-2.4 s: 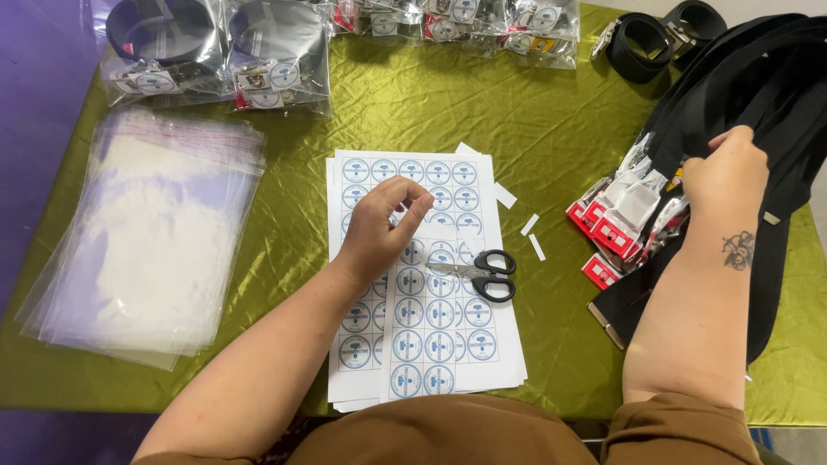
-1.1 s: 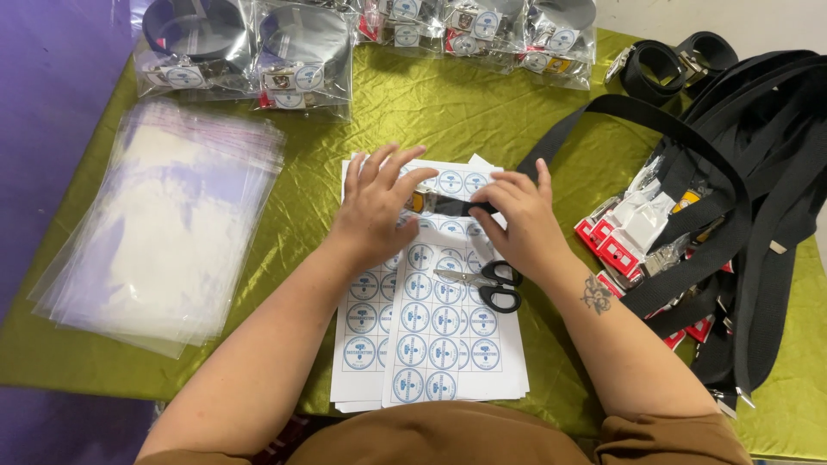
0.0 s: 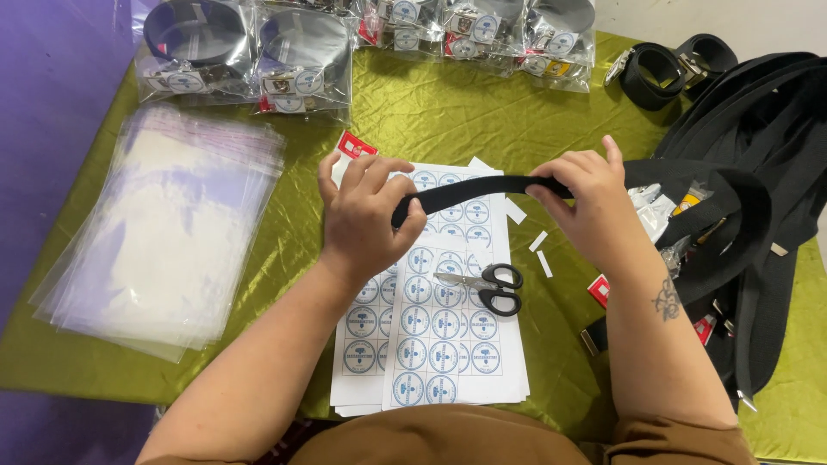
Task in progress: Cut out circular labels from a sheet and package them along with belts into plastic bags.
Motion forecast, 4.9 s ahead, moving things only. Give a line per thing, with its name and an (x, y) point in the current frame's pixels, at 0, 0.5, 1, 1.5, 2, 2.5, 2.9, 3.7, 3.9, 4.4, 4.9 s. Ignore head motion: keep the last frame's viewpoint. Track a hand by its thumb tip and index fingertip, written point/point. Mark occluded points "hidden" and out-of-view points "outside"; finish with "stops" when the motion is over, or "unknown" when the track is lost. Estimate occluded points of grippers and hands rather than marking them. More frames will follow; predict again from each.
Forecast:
black belt with tagged buckle: (498, 185) (500, 179) (460, 220) (462, 213) (483, 229) (500, 280) (447, 276) (418, 324) (470, 214) (454, 243) (447, 228)
left hand: (416, 199)/(412, 196) (417, 199)/(413, 195) (455, 222)/(455, 217) (447, 218)/(446, 216) (428, 233)/(425, 241) (472, 261)/(460, 261) (434, 210)/(426, 198) (466, 273)/(464, 256) (467, 338)/(460, 290) (433, 244)/(439, 237) (432, 237)/(428, 225)
right hand: (529, 187)/(535, 178) (544, 179)/(546, 170) (476, 222)/(468, 219) (485, 207)/(479, 205) (631, 183)/(621, 179) (653, 174)/(626, 171) (596, 189)/(571, 201) (469, 223)/(487, 220) (460, 236)/(483, 225) (502, 231)/(495, 229) (463, 236)/(456, 230)

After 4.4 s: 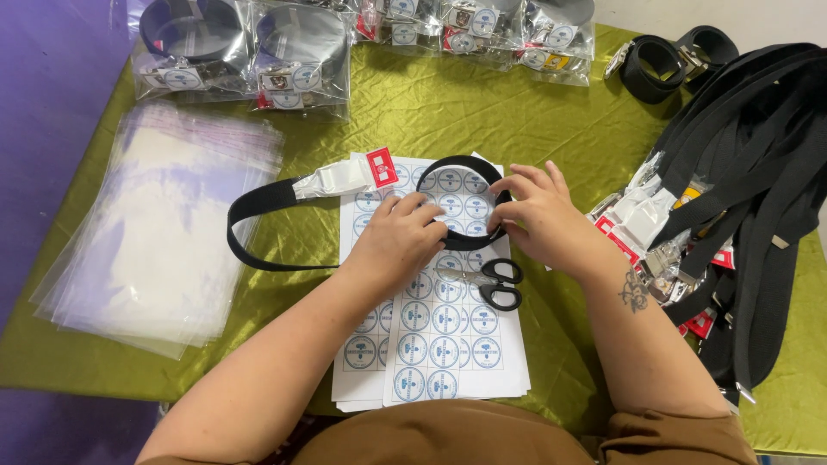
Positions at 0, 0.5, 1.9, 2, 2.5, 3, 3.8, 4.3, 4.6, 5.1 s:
black belt with tagged buckle: (455, 240) (448, 226) (456, 188) (456, 187) (457, 183) (487, 180) (462, 178) (468, 190) (474, 185) (482, 181)
left hand: (434, 242)/(440, 235) (433, 235)/(429, 223) (429, 227)/(424, 213) (430, 224)/(427, 217) (433, 223)/(425, 216) (390, 215)/(398, 202) (393, 194)/(404, 191) (394, 218)/(408, 211) (406, 224)/(420, 214) (407, 223)/(420, 221)
right hand: (504, 229)/(497, 226) (464, 234)/(457, 228) (512, 211)/(504, 211) (491, 231)/(482, 210) (480, 234)/(476, 209) (481, 240)/(476, 207) (462, 220)/(457, 209) (449, 240)/(452, 216) (456, 225)/(452, 206) (477, 201)/(466, 184)

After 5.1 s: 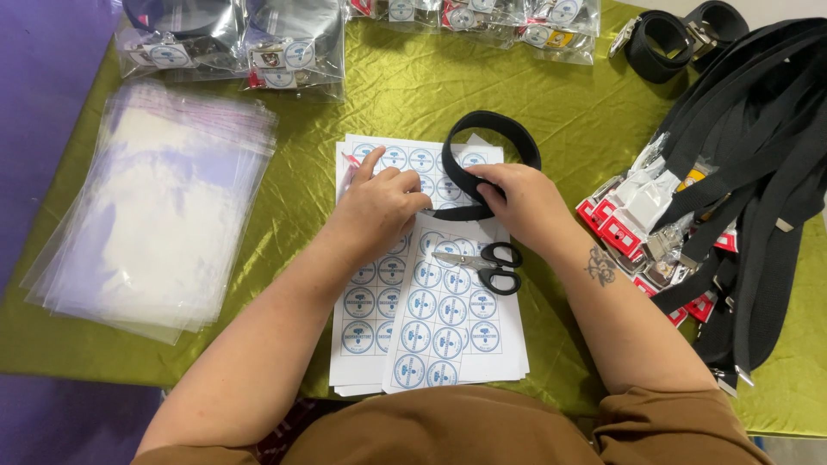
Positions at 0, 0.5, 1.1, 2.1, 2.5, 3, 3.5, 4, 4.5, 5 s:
black belt with tagged buckle: (487, 164) (464, 182) (459, 178) (459, 174) (449, 165) (455, 167) (452, 168) (449, 163) stops
clear plastic bag: hidden hidden hidden hidden hidden hidden hidden (169, 205) (326, 163) (322, 156)
left hand: (410, 207)/(423, 205) (410, 208)/(431, 197) (392, 205)/(423, 179) (382, 196)/(385, 174) (405, 195)/(410, 169) (389, 179)/(395, 169) (306, 139)/(290, 105) (222, 163)/(213, 153) (362, 235)/(384, 220) (394, 205)/(379, 187)
right hand: (481, 185)/(470, 168) (450, 232)/(448, 214) (490, 220)/(480, 212) (460, 232)/(461, 192) (473, 205)/(466, 198) (461, 204)/(455, 191) (440, 233)/(464, 206) (447, 195)/(461, 190) (451, 191)/(469, 162) (447, 198)/(464, 164)

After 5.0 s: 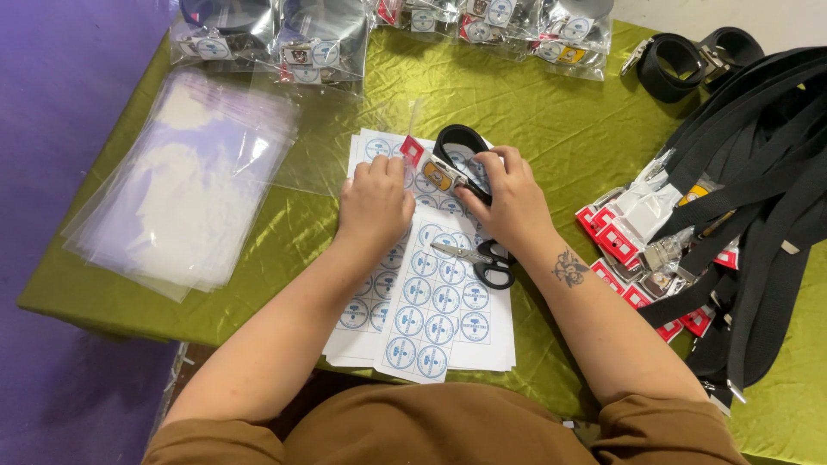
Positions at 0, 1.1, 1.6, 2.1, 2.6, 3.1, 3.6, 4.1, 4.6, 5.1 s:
black belt with tagged buckle: (457, 161) (459, 163) (450, 170) (471, 151) (478, 155) (462, 179) (437, 178) (441, 164) (453, 153) (443, 160)
clear plastic bag: (346, 145) (405, 45) (375, 62) (405, 96) (435, 94) (411, 139) (406, 156) (406, 139) (426, 143) (432, 153)
left hand: (409, 196)/(396, 177) (369, 92)/(350, 59) (375, 125)/(388, 108) (398, 152)/(424, 127) (477, 226)/(481, 184) (413, 165)/(437, 151) (398, 163)/(421, 151) (431, 175)/(429, 162) (441, 187)/(453, 176) (423, 174)/(443, 156)
right hand: (459, 192)/(477, 161) (467, 188)/(473, 163) (471, 189)/(464, 172) (488, 179)/(482, 161) (492, 180)/(489, 152) (467, 201)/(521, 153) (456, 232)/(482, 198) (469, 206)/(460, 192) (478, 203)/(468, 190) (456, 223)/(449, 203)

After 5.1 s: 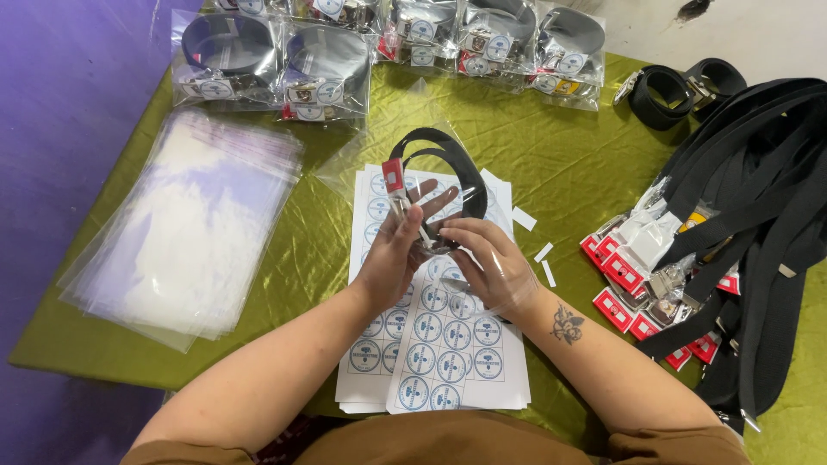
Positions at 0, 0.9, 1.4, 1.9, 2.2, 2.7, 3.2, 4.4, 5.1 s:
black belt with tagged buckle: (435, 187) (429, 196) (433, 199) (431, 206) (427, 190) (485, 145) stops
clear plastic bag: (424, 178) (438, 199) (456, 215) (457, 214) (461, 199) (514, 156) (513, 165) stops
black-handled scissors: (481, 291) (481, 291) (481, 291) (481, 291) (481, 291) (481, 291) (481, 291) (495, 284) (486, 272)
cut strip of round blue labels: (441, 329) (441, 329) (441, 329) (441, 329) (441, 329) (441, 329) (449, 312) (434, 299) (434, 299)
single round blue label: hidden hidden hidden hidden hidden hidden (459, 252) (437, 206) (455, 227)
left hand: (416, 202)/(435, 181) (373, 192)/(429, 174) (376, 201)/(440, 181) (411, 188)/(401, 140) (416, 238)/(415, 168) (455, 289)/(450, 233) (444, 262)/(452, 233) (441, 214)/(441, 204) (448, 223)/(441, 237)
right hand: (449, 247)/(442, 229) (454, 260)/(443, 227) (449, 244)/(448, 237) (449, 241)/(450, 231) (474, 216)/(468, 186) (591, 166)/(599, 157) (493, 257)/(492, 246) (516, 302)/(517, 284) (497, 321)/(466, 300)

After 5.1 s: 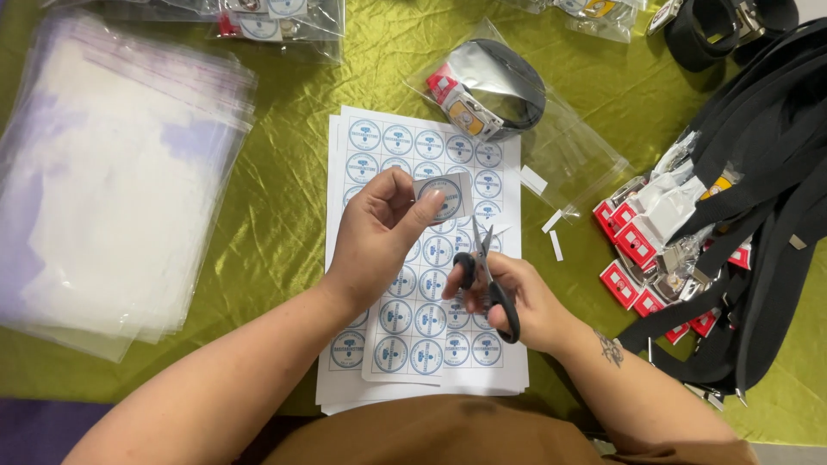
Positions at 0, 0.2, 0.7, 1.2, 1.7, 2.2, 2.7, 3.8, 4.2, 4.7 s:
black-handled scissors: (483, 274) (477, 275) (472, 269) (473, 265) (471, 264) (469, 263) (471, 263) (477, 248) (468, 232) (469, 234)
single round blue label: (441, 198) (443, 210) (446, 220) (449, 220) (448, 219) (444, 216) (447, 219) (449, 211) (435, 179) (497, 245)
left hand: (432, 193)/(423, 209) (433, 204)/(424, 221) (436, 214)/(425, 232) (444, 216)/(438, 232) (438, 217)/(431, 229) (438, 215)/(428, 229) (440, 215)/(431, 227) (442, 213)/(435, 224) (435, 179)/(437, 174) (482, 265)/(484, 266)
right hand: (490, 321)/(451, 279) (490, 327)/(446, 287) (474, 315)/(443, 282) (476, 310)/(444, 277) (463, 298)/(447, 283) (458, 290)/(450, 290) (455, 288)/(454, 290) (456, 273)/(461, 278) (484, 244)/(489, 225) (514, 231)/(512, 229)

